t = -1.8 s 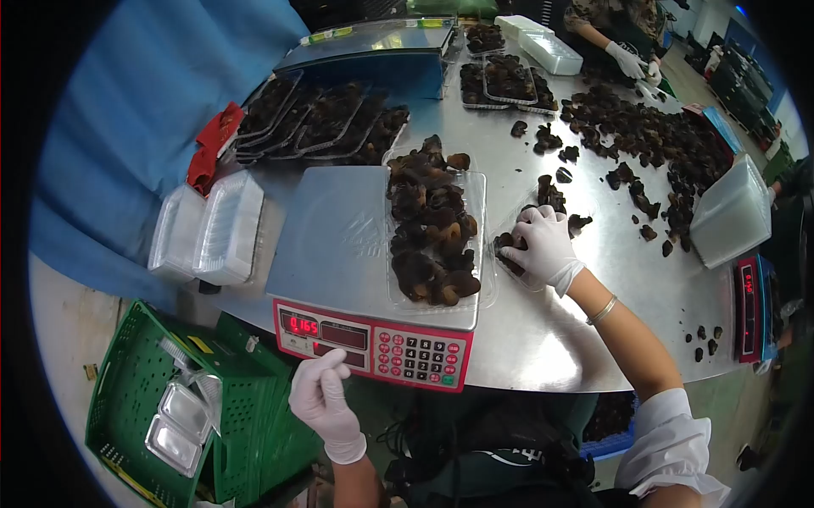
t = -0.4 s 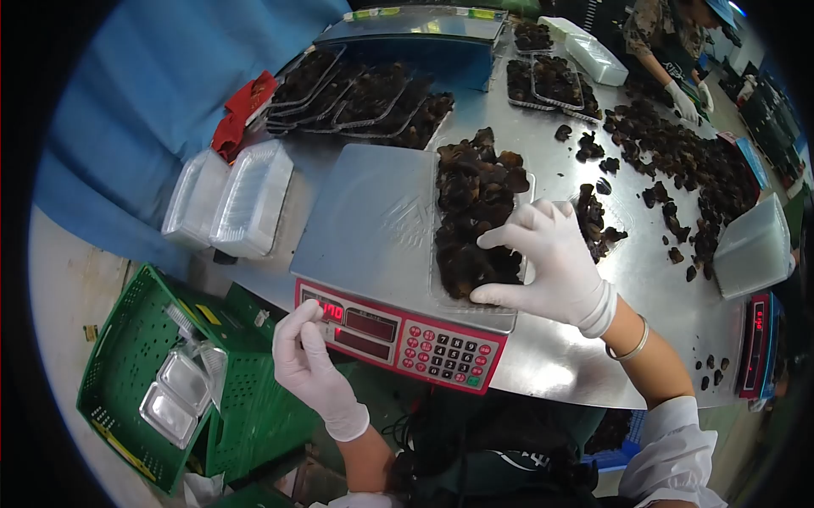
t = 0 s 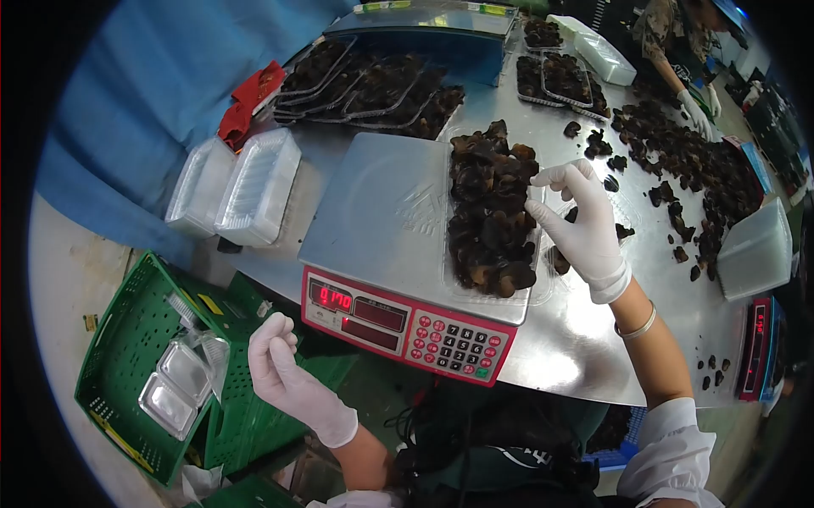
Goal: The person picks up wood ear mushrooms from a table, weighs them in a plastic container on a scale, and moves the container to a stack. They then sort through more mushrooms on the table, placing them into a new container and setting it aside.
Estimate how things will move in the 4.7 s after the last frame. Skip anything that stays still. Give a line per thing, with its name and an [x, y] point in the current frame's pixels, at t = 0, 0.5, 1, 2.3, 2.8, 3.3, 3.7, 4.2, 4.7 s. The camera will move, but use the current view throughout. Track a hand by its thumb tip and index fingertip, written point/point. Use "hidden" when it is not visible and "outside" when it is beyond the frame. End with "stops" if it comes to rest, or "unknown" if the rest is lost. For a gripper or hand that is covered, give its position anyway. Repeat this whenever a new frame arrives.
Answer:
dark wood ear mushroom: hidden hidden hidden [475, 132] [469, 125] [552, 167] [718, 402] hidden hidden
left hand: [269, 341]/[271, 316] [421, 240]/[414, 204] [439, 218]/[437, 193] [475, 140]/[471, 125] [478, 130]/[476, 119] [554, 178]/[550, 150] [591, 392]/[604, 379] [587, 388]/[590, 380] [586, 391]/[590, 382]
right hand: [531, 212]/[540, 185] [547, 226]/[554, 233] [548, 208]/[567, 221] [529, 136]/[512, 114] [525, 157]/[526, 141] [556, 188]/[554, 182] [715, 404]/[718, 396] [647, 317]/[641, 301] [583, 232]/[573, 214]

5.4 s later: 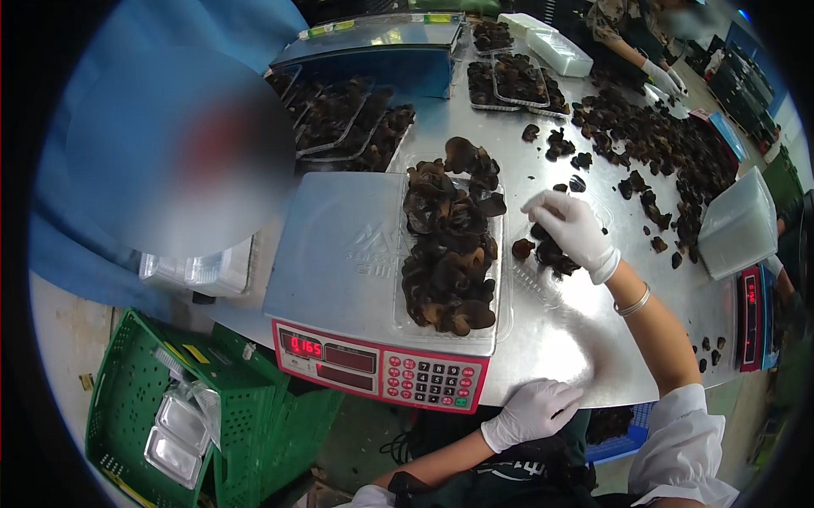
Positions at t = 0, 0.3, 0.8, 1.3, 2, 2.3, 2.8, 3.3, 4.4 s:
clear plastic tray full of mushrooms: [450, 248] [450, 248] [450, 248] [450, 248] [450, 248] [450, 248] [450, 248] [450, 248] [309, 95]
rounded brown wood ear mushroom: [460, 155] [460, 155] [456, 162] [457, 178] hidden hidden hidden hidden hidden
left hand: [572, 404]/[575, 393] [571, 405]/[575, 394] [572, 406]/[570, 400] [570, 405]/[573, 395] [572, 404]/[573, 397] [571, 407]/[572, 400] [571, 407]/[576, 398] [446, 448]/[465, 428] [278, 111]/[279, 106]
right hand: [534, 212]/[528, 212] [504, 173]/[506, 161] [460, 162]/[463, 151] [470, 148]/[462, 141] [495, 163]/[485, 148] [476, 159]/[476, 145] [515, 169]/[491, 182] [543, 246]/[537, 259] [328, 93]/[334, 99]

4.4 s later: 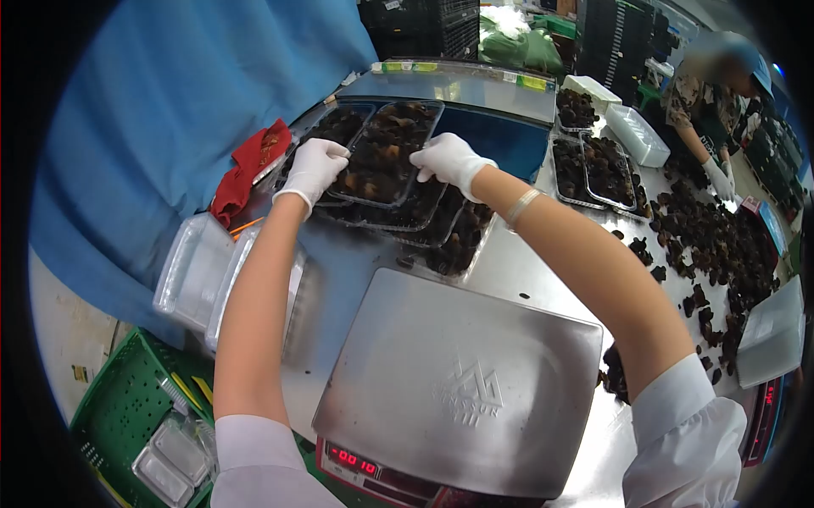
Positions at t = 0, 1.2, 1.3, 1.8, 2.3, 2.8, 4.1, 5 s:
clear plastic tray partly filled with mushrooms: [613, 375] [627, 374] [640, 383] [561, 381] [500, 388] stops
round reddish-brown wood ear mushroom: hidden hidden hidden hidden hidden hidden [661, 489] [630, 460]
left hand: [345, 163]/[346, 157] outside outside [602, 498]/[607, 493] [605, 495]/[612, 488] [603, 492]/[613, 485] [669, 485]/[670, 477] [625, 466]/[639, 447]
right hand: [414, 158]/[418, 167] [659, 384]/[656, 391] [671, 393]/[669, 398] [648, 403]/[640, 413] [696, 349]/[701, 343] [732, 449]/[737, 444] [677, 490]/[680, 477] [669, 460]/[690, 434]

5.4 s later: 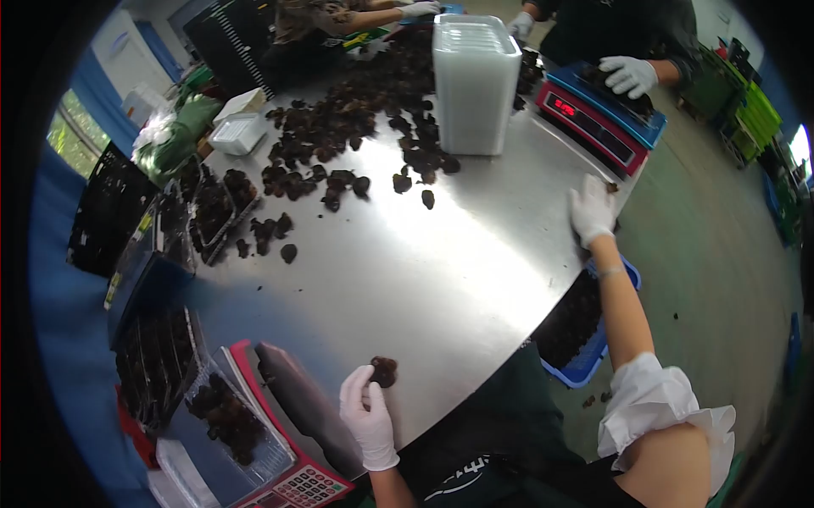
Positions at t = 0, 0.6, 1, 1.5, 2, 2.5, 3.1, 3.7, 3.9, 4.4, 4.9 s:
smooth round wood ear mushroom: hidden hidden hidden hidden hidden hidden hidden hidden [375, 371] [353, 390] [352, 389]
left hand: [374, 386]/[370, 370] [402, 381]/[364, 355] [394, 382]/[361, 354] [396, 383]/[366, 357] [395, 384]/[357, 354] [392, 380]/[350, 354] [386, 376]/[344, 354] [369, 388]/[346, 361] [392, 387]/[391, 365] [364, 399]/[350, 391] [365, 398]/[350, 393]
right hand: [572, 192]/[589, 176] [381, 163]/[379, 142] [357, 168]/[362, 165] [328, 121]/[341, 103] [378, 230]/[369, 191] [389, 194]/[394, 159] [401, 376]/[381, 351] [592, 260]/[581, 247] [575, 281]/[575, 262] [400, 305]/[382, 277] [384, 218]/[371, 203]

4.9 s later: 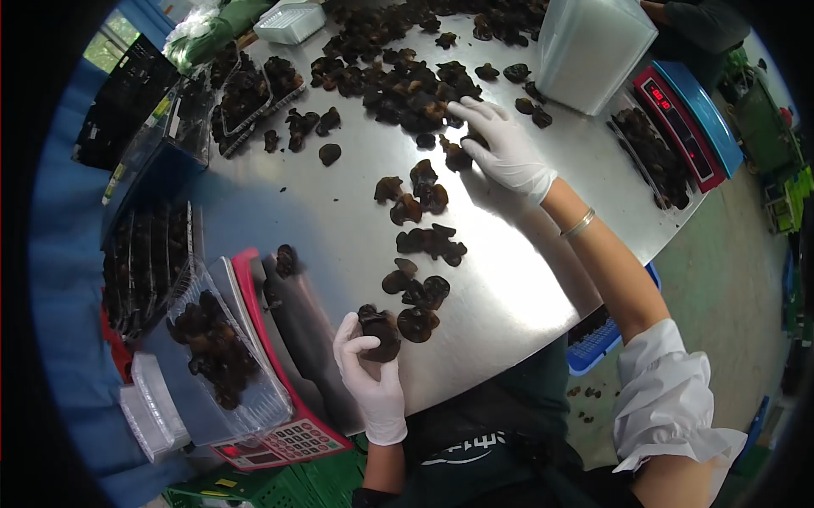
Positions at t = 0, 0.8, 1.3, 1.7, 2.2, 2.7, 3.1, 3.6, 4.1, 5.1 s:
smooth round wood ear mushroom: [379, 337] [348, 353] [339, 357] [368, 324] hidden hidden hidden hidden hidden hidden
curled brown wood ear mushroom: [286, 260] [286, 260] [286, 260] [286, 260] [286, 260] [333, 264] [341, 274] [367, 299] [375, 302] [375, 302]
small black wood ear mushroom: [429, 292] [429, 292] [426, 285] [664, 289] hidden hidden hidden hidden hidden hidden
ruffled dark wood ear mushroom: hidden hidden hidden hidden hidden hidden hidden hidden [367, 233] [360, 259]
left hand: [392, 349]/[377, 343] [362, 354]/[348, 350] [350, 361]/[334, 357] [378, 342]/[363, 322] [351, 291]/[320, 266] [339, 271]/[319, 243] [358, 285]/[328, 252] [373, 309]/[365, 263] [357, 291]/[354, 264] [344, 256]/[309, 227]
right hand: [468, 139]/[456, 117] [665, 276]/[673, 267] [448, 299]/[426, 283] [672, 290]/[674, 264] [434, 318]/[400, 288] [436, 237]/[419, 223] [398, 156]/[393, 144] [458, 259]/[449, 280] [451, 206]/[425, 216] [680, 288]/[683, 270]

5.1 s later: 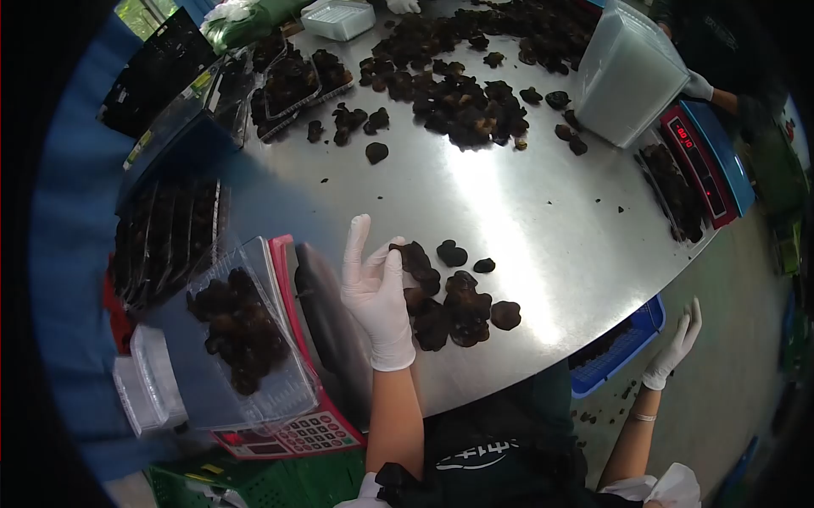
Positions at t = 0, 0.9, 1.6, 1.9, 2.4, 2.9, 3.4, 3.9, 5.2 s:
ruffled dark wood ear mushroom: [410, 257] [382, 274] [408, 285] [392, 283] [400, 282] [398, 282] [388, 283] [397, 279] [387, 276]
large ragged wood ear mushroom: [467, 298] [467, 298] [467, 298] [479, 293] [572, 298] hidden hidden hidden hidden
left hand: [394, 251]/[362, 218] [371, 267]/[353, 235] [424, 270]/[425, 252] [389, 266]/[393, 254] [389, 263]/[397, 251] [384, 264]/[390, 251] [371, 264]/[378, 251] [387, 264]/[396, 253] [397, 264]/[394, 249]
right hand: [689, 314]/[692, 299] [516, 234]/[514, 198] [578, 321]/[587, 295] [491, 313]/[493, 287] [590, 292]/[557, 292] [595, 298]/[579, 265] [624, 219]/[647, 204] [680, 254]/[675, 281] [476, 149]/[468, 116]

